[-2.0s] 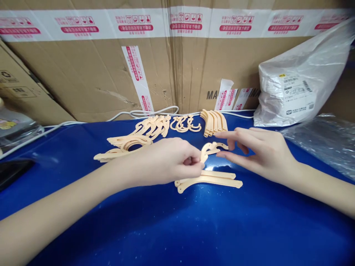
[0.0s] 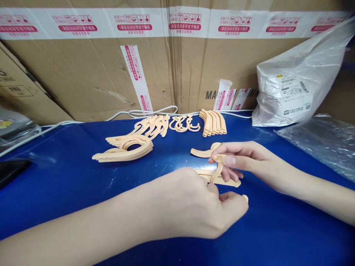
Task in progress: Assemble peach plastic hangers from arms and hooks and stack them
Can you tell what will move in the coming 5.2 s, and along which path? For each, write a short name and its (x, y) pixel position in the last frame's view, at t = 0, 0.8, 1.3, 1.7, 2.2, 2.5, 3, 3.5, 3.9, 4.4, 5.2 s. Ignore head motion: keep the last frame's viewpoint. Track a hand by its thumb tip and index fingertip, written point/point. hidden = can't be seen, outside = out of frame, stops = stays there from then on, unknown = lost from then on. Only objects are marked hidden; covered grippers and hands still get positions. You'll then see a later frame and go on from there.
peach plastic hanger hook: (219, 168) (212, 137) (208, 124) (219, 133) (216, 141) (212, 141) (210, 142) (212, 141) (210, 143) stops
long peach hanger arm: (225, 182) (225, 182) (225, 182) (224, 188) (175, 151) (182, 160) (187, 172) (192, 169) (190, 170) (188, 170) (191, 172)
left hand: (222, 198)/(219, 201) (190, 143)/(195, 138) (193, 184)/(189, 181) (198, 180)/(195, 181) (178, 147)/(180, 156) (182, 168)/(184, 165) (188, 178)/(189, 176) (190, 174)/(194, 168) (187, 175)/(193, 168) (185, 174)/(186, 170) (186, 174)/(188, 170)
right hand: (218, 161)/(211, 168) (214, 158)/(210, 148) (206, 141)/(199, 143) (216, 150)/(216, 143) (207, 159)/(211, 145) (208, 158)/(206, 137) (207, 158)/(202, 138) (210, 159)/(203, 140) (206, 160)/(201, 145) (204, 160)/(201, 146) (206, 160)/(200, 137)

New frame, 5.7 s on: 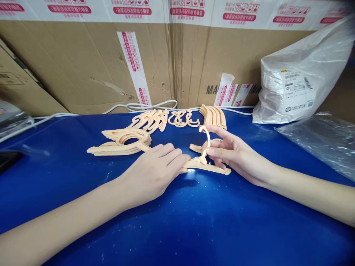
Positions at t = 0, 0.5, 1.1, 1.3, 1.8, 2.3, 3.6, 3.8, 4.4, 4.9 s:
peach plastic hanger hook: (208, 137) (210, 136) (210, 134) (211, 133) (211, 136) (209, 138) (177, 137) (177, 137) (183, 140) (186, 143)
long peach hanger arm: (190, 163) (188, 163) (186, 163) (185, 164) (186, 166) (182, 166) (150, 189) (149, 188) (153, 189) (153, 190)
long peach hanger arm: (207, 168) (207, 168) (207, 168) (207, 168) (207, 168) (207, 168) (197, 161) (196, 161) (195, 166) (194, 168)
left hand: (186, 167)/(187, 161) (184, 167)/(185, 161) (180, 168)/(182, 162) (180, 171)/(181, 165) (177, 172)/(177, 173) (177, 173)/(177, 170) (178, 157)/(187, 154) (179, 156)/(187, 154) (183, 160)/(192, 158) (186, 161)/(192, 162)
right hand: (206, 151)/(201, 130) (205, 150)/(203, 131) (203, 148)/(201, 127) (203, 149)/(201, 124) (201, 150)/(199, 125) (199, 156)/(198, 133) (196, 169)/(190, 162) (196, 169)/(192, 162) (197, 169)/(192, 164) (195, 172)/(193, 166)

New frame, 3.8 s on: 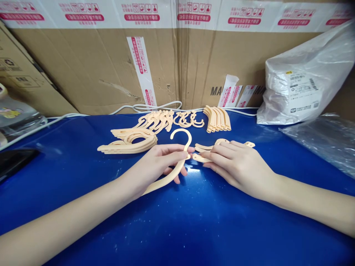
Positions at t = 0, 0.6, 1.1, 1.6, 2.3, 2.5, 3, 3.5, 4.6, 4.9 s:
peach plastic hanger hook: (189, 135) (194, 138) (197, 140) (193, 137) (195, 138) (195, 137) (194, 137) (196, 134) (202, 136) (209, 139)
long peach hanger arm: (165, 180) (168, 181) (168, 182) (169, 182) (166, 180) (166, 182) (167, 182) (169, 180) (188, 169) (131, 174)
long peach hanger arm: (204, 159) (203, 163) (202, 166) (200, 168) (202, 165) (201, 166) (201, 167) (202, 167) (212, 163) (215, 161)
left hand: (192, 152)/(198, 151) (195, 156)/(202, 155) (197, 157)/(203, 158) (203, 160)/(195, 163) (196, 155)/(198, 157) (197, 158)/(199, 160) (196, 158)/(197, 161) (197, 157)/(198, 158) (198, 157)/(195, 178) (200, 173)/(196, 165)
right hand: (206, 164)/(201, 158) (207, 164)/(202, 160) (207, 167)/(203, 162) (205, 172)/(200, 163) (207, 167)/(201, 161) (205, 169)/(199, 162) (206, 170)/(198, 161) (207, 171)/(201, 163) (209, 169)/(208, 163) (206, 172)/(213, 151)

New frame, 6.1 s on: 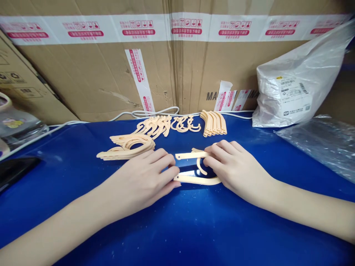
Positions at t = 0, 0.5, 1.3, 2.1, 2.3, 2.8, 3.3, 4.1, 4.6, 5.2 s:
left hand: (180, 179)/(175, 176) (135, 154)/(134, 135) (139, 154)/(137, 136) (140, 160)/(139, 135) (140, 159)/(139, 134) (140, 159)/(140, 134) (139, 158)/(140, 134) (140, 158)/(140, 135) (140, 158)/(140, 135) (141, 159)/(141, 129)

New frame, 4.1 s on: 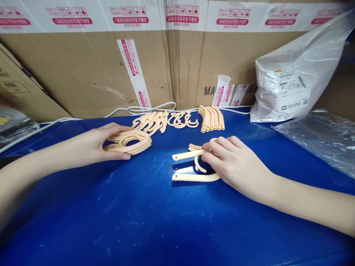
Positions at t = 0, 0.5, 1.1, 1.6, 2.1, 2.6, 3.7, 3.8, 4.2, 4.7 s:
peach plastic hanger hook: (197, 163) (197, 164) (197, 162) (224, 158) (220, 152) (216, 146) (201, 138) (201, 141) (199, 144) (201, 146)
long peach hanger arm: (196, 178) (197, 178) (197, 177) (220, 171) (226, 166) (220, 169) (192, 163) (191, 167) (190, 168) (192, 171)
long peach hanger arm: (192, 154) (192, 155) (193, 153) (218, 147) (225, 141) (213, 138) (207, 132) (208, 133) (206, 134) (206, 136)
short notched peach hanger piece: (193, 149) (193, 149) (193, 149) (193, 149) (209, 150) (168, 178) (175, 155) (176, 155) (174, 160) (178, 165)
short notched peach hanger piece: (195, 146) (195, 146) (195, 146) (195, 146) (211, 141) (171, 162) hidden hidden hidden hidden
left hand: (133, 154)/(133, 130) (132, 154)/(133, 130) (133, 155)/(133, 123) (192, 156)/(202, 146) (196, 150)/(196, 154) (138, 178)/(149, 183) (165, 158)/(174, 159) (165, 160)/(178, 158) (173, 164)/(178, 162) (175, 167)/(181, 173)
right hand: (208, 159)/(203, 159) (208, 159)/(204, 159) (208, 158)/(204, 159) (239, 160)/(230, 158) (247, 155)/(241, 154) (232, 148)/(222, 147) (198, 168)/(197, 164) (198, 172)/(194, 165) (198, 172)/(191, 164) (199, 175)/(196, 170)

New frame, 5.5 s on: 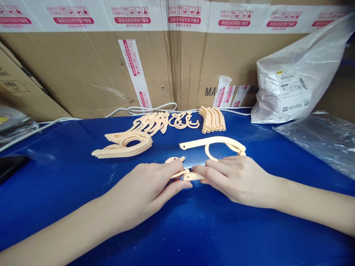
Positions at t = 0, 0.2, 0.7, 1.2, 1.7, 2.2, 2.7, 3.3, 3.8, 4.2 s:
peach plastic hanger hook: (207, 150) (205, 152) (205, 153) (204, 154) (206, 154) (206, 153) (204, 154) (203, 154) (197, 151) (195, 142)
long peach hanger arm: (197, 177) (196, 176) (198, 177) (197, 184) (197, 184) (198, 184) (198, 181) (199, 187) (210, 181) (215, 191)
long peach hanger arm: (212, 140) (211, 142) (210, 145) (209, 143) (210, 142) (211, 143) (211, 145) (208, 142) (199, 141) (198, 133)
short notched peach hanger piece: (180, 174) (179, 174) (182, 179) (179, 181) (179, 181) (183, 183) hidden hidden (114, 182) (158, 165)
left hand: (188, 181)/(176, 187) (187, 179)/(175, 183) (187, 181)/(172, 186) (188, 183)/(172, 196) (192, 193)/(173, 195) (192, 192)/(171, 190) (186, 186)/(172, 187) (192, 187)/(182, 195) (187, 195)/(176, 194) (186, 221)/(195, 208)
right hand: (204, 179)/(198, 173) (203, 181)/(197, 174) (204, 181)/(197, 176) (205, 183)/(193, 177) (204, 187)/(196, 179) (204, 187)/(197, 179) (204, 186)/(200, 184) (202, 192)/(193, 179) (213, 152)/(207, 152) (215, 148)/(201, 143)

